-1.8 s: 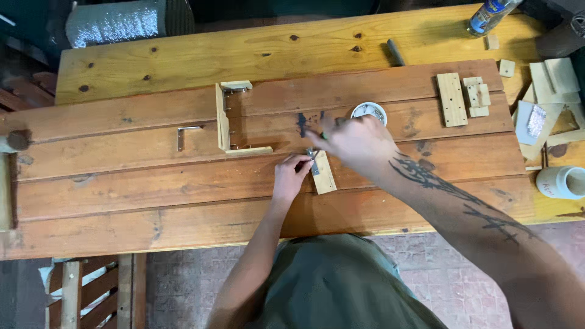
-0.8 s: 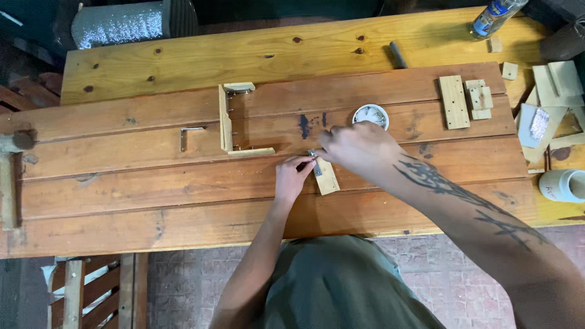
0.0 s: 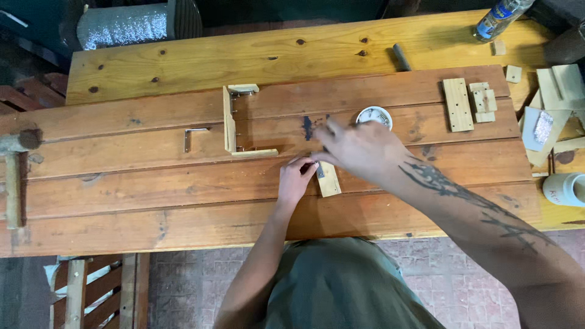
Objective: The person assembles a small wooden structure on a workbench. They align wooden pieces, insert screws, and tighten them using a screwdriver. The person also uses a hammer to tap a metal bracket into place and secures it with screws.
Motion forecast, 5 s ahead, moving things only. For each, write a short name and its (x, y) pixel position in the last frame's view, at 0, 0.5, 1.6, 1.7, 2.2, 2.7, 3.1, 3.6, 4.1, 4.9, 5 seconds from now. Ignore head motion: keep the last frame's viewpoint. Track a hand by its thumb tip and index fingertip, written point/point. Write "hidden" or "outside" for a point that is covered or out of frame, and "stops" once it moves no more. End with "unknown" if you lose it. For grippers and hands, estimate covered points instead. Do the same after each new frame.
screwdriver with black and green handle: hidden hidden hidden hidden hidden hidden hidden hidden hidden (343, 160) (371, 166)
right hand: (312, 159)/(321, 134) (346, 155)/(331, 160) (333, 147)/(334, 158) (337, 149)/(335, 157) (332, 145)/(335, 158) (326, 142)/(326, 150) (358, 139)/(357, 142) (355, 160)/(353, 160) (320, 148)/(318, 146) (339, 169)/(348, 150) (372, 172)/(389, 182)

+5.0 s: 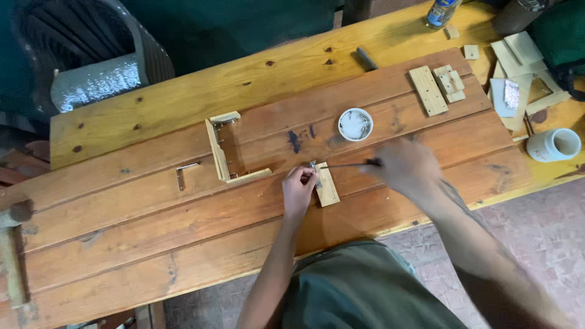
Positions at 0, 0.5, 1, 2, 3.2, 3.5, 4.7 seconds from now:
screwdriver with black and green handle: (364, 164) (391, 166) (402, 155) stops
short wooden block: (326, 185) (315, 196) (288, 206) (276, 205) (284, 186) (294, 183) (296, 183)
metal corner bracket: (316, 174) (310, 182) (294, 195) (277, 198) (301, 179) (308, 173) (306, 176)
long wooden piece with drilled holes: (428, 91) (428, 91) (428, 91) (336, 178) (324, 184) stops
left hand: (316, 174)/(314, 172) (313, 183)/(313, 178) (291, 196)/(297, 196) (282, 213)/(279, 188) (299, 201)/(276, 163) (308, 196)/(297, 167) (312, 196)/(296, 167)
right hand: (366, 171)/(385, 176) (396, 176)/(405, 171) (425, 120)/(441, 112) (354, 188)/(358, 174) (316, 178)/(310, 170) (326, 174)/(320, 163) (317, 176)/(319, 173)

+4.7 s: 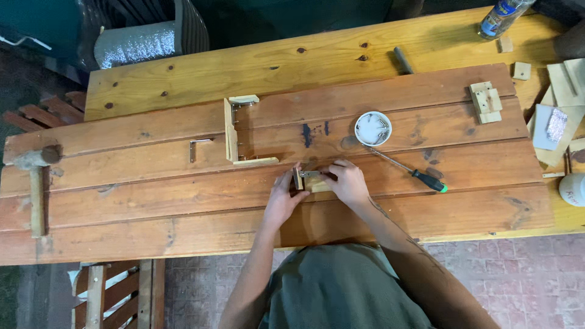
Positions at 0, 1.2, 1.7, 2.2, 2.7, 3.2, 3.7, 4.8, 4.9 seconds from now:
left hand: (310, 194)/(300, 163) (311, 191)/(297, 168) (310, 184)/(298, 169) (324, 203)/(319, 184) (330, 184)/(322, 188) (321, 186)/(319, 175) (320, 187)/(317, 186) (318, 177)/(316, 170) (319, 176)/(319, 169)
right hand: (321, 176)/(323, 172) (324, 172)/(325, 171) (323, 173)/(328, 172) (324, 174)/(327, 171) (337, 153)/(336, 152) (386, 127)/(388, 129) (332, 166)/(330, 165) (325, 172)/(324, 166) (323, 170)/(325, 165)

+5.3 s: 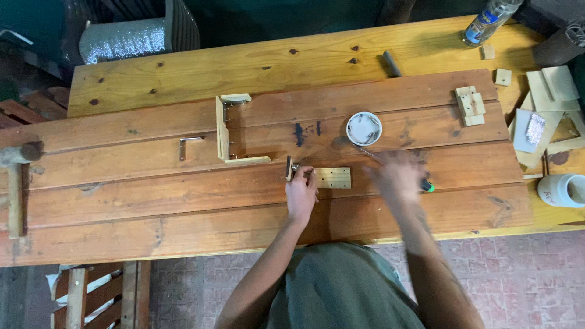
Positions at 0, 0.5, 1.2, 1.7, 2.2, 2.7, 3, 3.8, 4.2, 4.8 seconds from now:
screwdriver with black and green handle: (395, 171) (392, 165) (333, 160) (334, 161) (324, 160) (316, 159) stops
right hand: (368, 168)/(380, 155) (400, 169)/(407, 156) (333, 163)/(333, 149) (335, 162)/(337, 148) (321, 163)/(317, 145) (307, 157)/(329, 150) (318, 164)/(310, 155) (325, 159)/(320, 157) (318, 166)/(324, 163) (313, 154)/(327, 151)

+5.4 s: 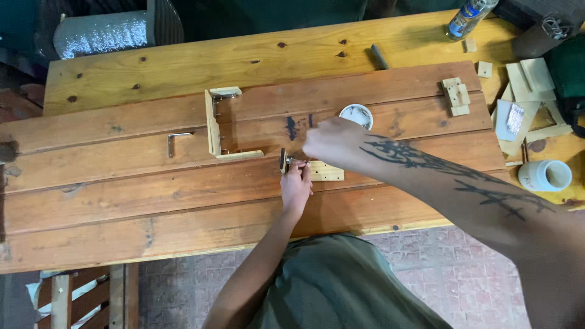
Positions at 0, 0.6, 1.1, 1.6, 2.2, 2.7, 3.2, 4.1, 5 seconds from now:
screwdriver with black and green handle: (316, 148) (319, 149) (380, 159) (372, 157) stops
short wooden block: (282, 161) (284, 156) (302, 142) (306, 140) (311, 137) (303, 141) stops
metal corner bracket: (292, 161) (292, 157) (310, 151) (314, 153) (312, 150) stops
left hand: (307, 167)/(308, 166) (308, 164)/(308, 163) (310, 170)/(314, 165) (316, 176)/(314, 163) stops
right hand: (320, 142)/(329, 154) (326, 146)/(333, 137) (387, 165)/(391, 160) (360, 125)/(362, 127) (358, 128)/(351, 129) (316, 151)/(315, 149) (314, 153)/(316, 145) (312, 151)/(323, 137) (310, 152)/(324, 139)

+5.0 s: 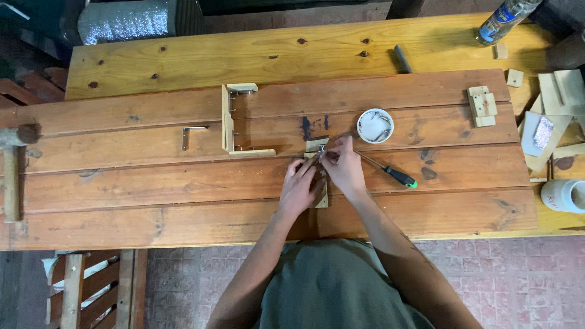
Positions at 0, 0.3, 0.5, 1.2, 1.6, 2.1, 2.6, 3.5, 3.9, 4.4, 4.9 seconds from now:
screwdriver with black and green handle: (383, 167) (383, 167) (383, 167) (383, 167) (385, 173) (366, 150) (348, 143) (330, 152) (331, 150) (343, 145) (334, 140)
left hand: (325, 180)/(318, 173) (323, 181)/(318, 172) (319, 176)/(319, 169) (322, 160)/(320, 156) stops
right hand: (321, 157)/(336, 145) (322, 156)/(335, 146) (324, 158)/(335, 148) (322, 158)/(333, 149) (393, 189)/(392, 173) (362, 154)/(370, 137) (347, 146)/(356, 134) (322, 156)/(332, 144) (335, 157)/(332, 145) (347, 150)/(350, 140) (351, 154)/(334, 147)

